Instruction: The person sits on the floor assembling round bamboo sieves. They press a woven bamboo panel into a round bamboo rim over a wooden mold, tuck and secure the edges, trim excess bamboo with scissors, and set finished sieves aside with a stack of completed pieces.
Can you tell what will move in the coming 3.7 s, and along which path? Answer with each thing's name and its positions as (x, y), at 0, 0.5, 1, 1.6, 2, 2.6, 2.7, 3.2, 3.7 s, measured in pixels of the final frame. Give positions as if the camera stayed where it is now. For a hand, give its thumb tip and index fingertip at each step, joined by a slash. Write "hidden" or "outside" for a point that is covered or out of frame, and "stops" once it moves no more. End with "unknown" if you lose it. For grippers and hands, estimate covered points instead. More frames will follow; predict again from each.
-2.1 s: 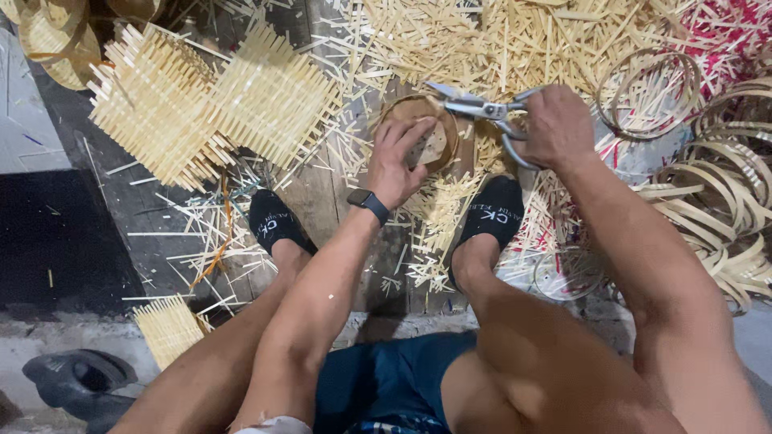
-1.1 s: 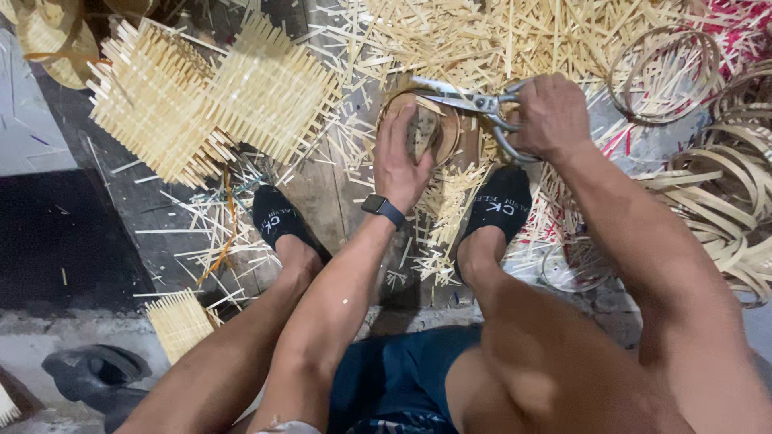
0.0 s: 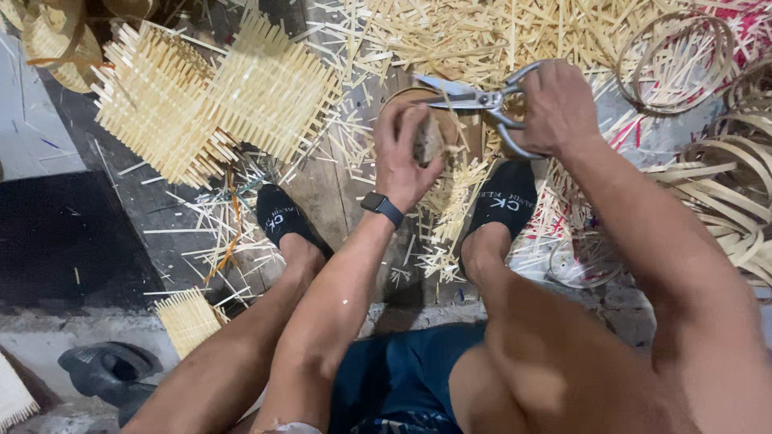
large metal scissors: (489, 100) (494, 100) (490, 102) (506, 102) (505, 109) (575, 69) stops
round wooden mold: (423, 130) (422, 128) (423, 129) (433, 135) (430, 139) (442, 150) (442, 150) (442, 150) (446, 143)
round bamboo sieve: (419, 127) (419, 125) (418, 129) (430, 134) (427, 137) (437, 143) (446, 142) stops
left hand: (436, 154)/(420, 105) (435, 160)/(439, 113) (418, 167)/(446, 143) (433, 174)/(441, 130) (419, 179)/(445, 140) (415, 101)/(417, 108) (435, 101)/(432, 99) (413, 91)/(409, 91) (413, 151)/(414, 151)
right hand: (506, 121)/(539, 95) (513, 120)/(543, 102) (515, 115)/(539, 98) (518, 126)/(552, 108) (537, 122)/(549, 109) (503, 126)/(517, 106) (478, 135)/(485, 130) (478, 136)/(483, 140) (486, 145)/(491, 141)

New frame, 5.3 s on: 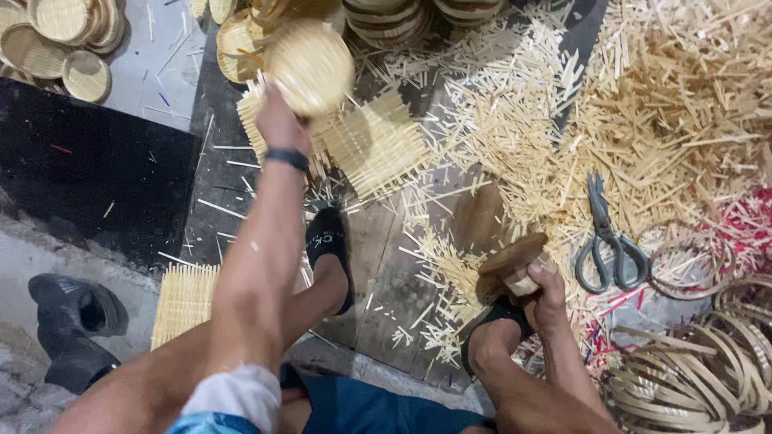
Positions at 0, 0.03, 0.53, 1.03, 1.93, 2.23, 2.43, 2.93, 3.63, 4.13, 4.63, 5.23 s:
round wooden mold: (514, 264) (514, 263) (481, 236) (462, 223) hidden hidden hidden hidden hidden hidden hidden hidden
round bamboo sieve: (309, 69) (296, 44) hidden hidden hidden hidden hidden hidden hidden hidden hidden hidden
woven bamboo panel: (376, 145) (376, 145) (376, 145) (380, 150) (459, 229) (449, 233) (441, 234) (470, 240) stops
bamboo rim hoop: (689, 260) (689, 260) (689, 260) (689, 260) (689, 260) (689, 260) (689, 305) (712, 323) outside (487, 294) (475, 296) (471, 240)
left hand: (268, 74)/(281, 67) (250, 59)/(267, 51) (464, 214)/(463, 231) (362, 158)/(355, 165) (423, 228)/(418, 222) (415, 234)/(409, 218) (401, 226)/(383, 204) (451, 208)/(451, 190) (491, 205)/(479, 268) (429, 165)/(451, 178) (476, 208)/(461, 225) (444, 204)/(440, 192)
right hand: (536, 268)/(522, 256) (535, 268)/(521, 258) (513, 247)/(493, 232) (497, 241)/(495, 239) (491, 238)/(500, 241) (516, 248)/(523, 243) (649, 294)/(660, 284) (684, 277)/(687, 274) (507, 289)/(505, 282) (610, 220)/(555, 224) (523, 229)/(528, 262) (508, 229)/(513, 230)

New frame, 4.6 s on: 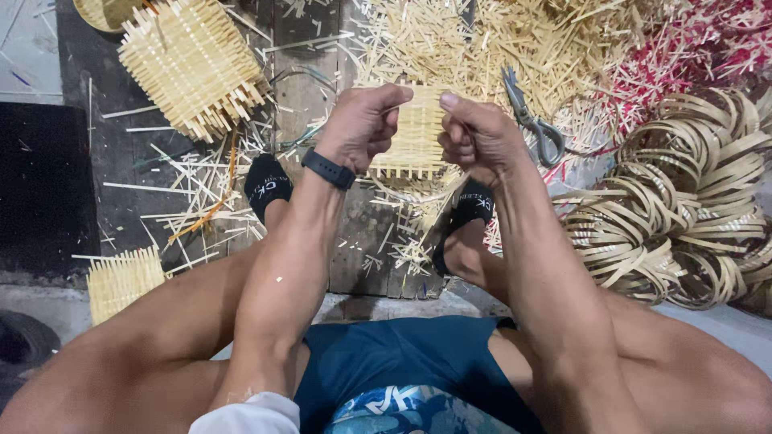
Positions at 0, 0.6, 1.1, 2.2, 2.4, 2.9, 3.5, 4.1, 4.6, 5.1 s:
woven bamboo panel: (414, 133) (414, 133) (414, 133) (401, 128) (406, 126) (411, 129) (406, 126) (411, 131) (424, 138) (439, 129)
bamboo rim hoop: (419, 127) (405, 130) (399, 134) (401, 138) (404, 138) (405, 138) (402, 139) (404, 135) (409, 134) (420, 135)
left hand: (403, 90)/(394, 109) (374, 117)/(367, 108) (364, 131)/(357, 123) (369, 137)/(362, 128) (395, 107)/(393, 95) (411, 95)/(400, 104) (404, 95)/(406, 98) (388, 91)/(380, 102) (421, 84)/(408, 85) (411, 170)/(411, 148)
right hand: (449, 97)/(460, 131) (438, 127)/(443, 128) (433, 131)/(439, 127) (435, 135)/(439, 131) (441, 137)/(440, 150) (401, 172)/(402, 195) (428, 121)/(433, 131) (633, 51)/(660, 61) (628, 278)/(629, 270) (513, 158)/(535, 138)

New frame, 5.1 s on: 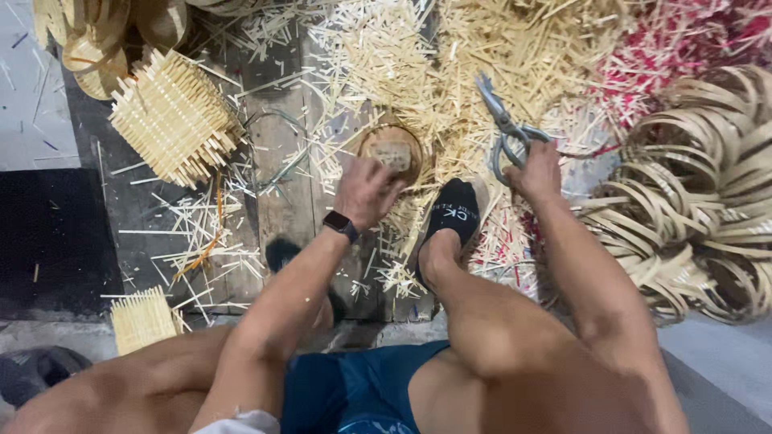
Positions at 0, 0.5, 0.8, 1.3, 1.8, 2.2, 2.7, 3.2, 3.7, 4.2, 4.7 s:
large metal scissors: (510, 129) (508, 167) (474, 157) (467, 143) (464, 138) (466, 154) (490, 167) (460, 147) (449, 143) (459, 148) (456, 147)
round wooden mold: (391, 152) (404, 155) (402, 156) (409, 162) (397, 165) (395, 163) (406, 163) (396, 162) stops
left hand: (395, 187)/(391, 166) (402, 170)/(413, 133) (409, 181)/(388, 128) (416, 182)/(398, 132) (399, 180)/(392, 143) (394, 178)/(391, 139) (404, 183)/(403, 144) (418, 182)/(406, 148) (399, 186)/(415, 165) (397, 184)/(378, 141) (393, 182)/(402, 147)
right hand: (505, 162)/(527, 138) (492, 197)/(512, 193) (475, 182)/(502, 159) (480, 168)/(505, 150) (472, 164)/(507, 144) (480, 178)/(506, 158) (502, 193)/(523, 186) (467, 168)/(498, 153) (468, 167)/(494, 156) (479, 173)/(499, 167) (472, 165)/(495, 153)

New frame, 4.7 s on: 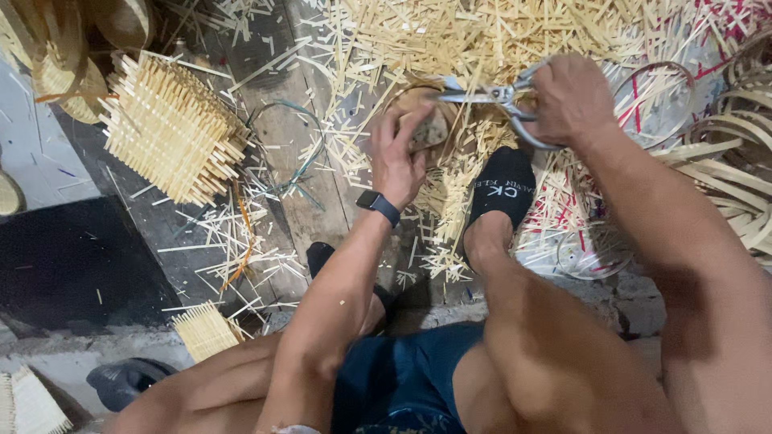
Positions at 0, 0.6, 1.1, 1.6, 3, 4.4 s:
large metal scissors: (501, 94) (497, 95) (506, 89) (553, 29) stops
round wooden mold: (426, 124) (426, 127) (425, 132) (439, 142) (437, 125) (414, 118)
woven bamboo panel: (423, 122) (425, 125) (425, 130) (441, 132) (435, 108) hidden
bamboo rim hoop: (423, 122) (425, 125) (425, 130) (441, 132) (435, 108) hidden
woven bamboo panel: (172, 127) (172, 127) (172, 127) (172, 127) (172, 127) (155, 106)
left hand: (425, 150)/(431, 108) (438, 162)/(452, 125) (428, 165)/(434, 123) (423, 102)/(424, 95) (418, 106)/(418, 95) (247, 133)/(167, 90)
right hand: (519, 108)/(548, 87) (521, 109)/(545, 98) (533, 116)/(554, 112) (476, 129)/(479, 113) (433, 138)/(444, 118) (451, 113)/(450, 118)

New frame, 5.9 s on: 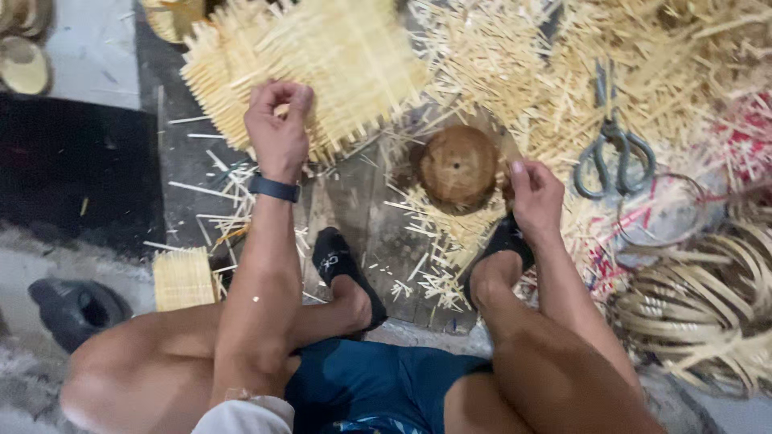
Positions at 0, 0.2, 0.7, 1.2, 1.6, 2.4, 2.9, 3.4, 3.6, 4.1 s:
woven bamboo panel: (338, 66) (289, 65) (462, 169) (456, 175) (442, 178) (456, 220) stops
woven bamboo panel: (259, 72) (293, 103) stops
bamboo rim hoop: (661, 210) (661, 210) (661, 210) (661, 210) (666, 226) (598, 372) (525, 370) (475, 232) (478, 253) (462, 221)
left hand: (301, 93)/(297, 95) (272, 94)/(272, 100) (426, 167)/(407, 152) (424, 177)/(410, 161) (419, 182)/(399, 157) (535, 213)/(536, 205) (465, 149)/(488, 224) (402, 115)/(443, 124) (442, 131)/(446, 147) (441, 121)/(434, 145)
right hand: (515, 165)/(510, 170) (531, 157)/(517, 158) (496, 179)/(503, 177) (491, 180)/(501, 174) (609, 222)/(628, 221) (601, 262)/(619, 231) (499, 235)/(513, 244) (592, 154)/(545, 171) (562, 131)/(545, 170) (554, 140)/(522, 177)

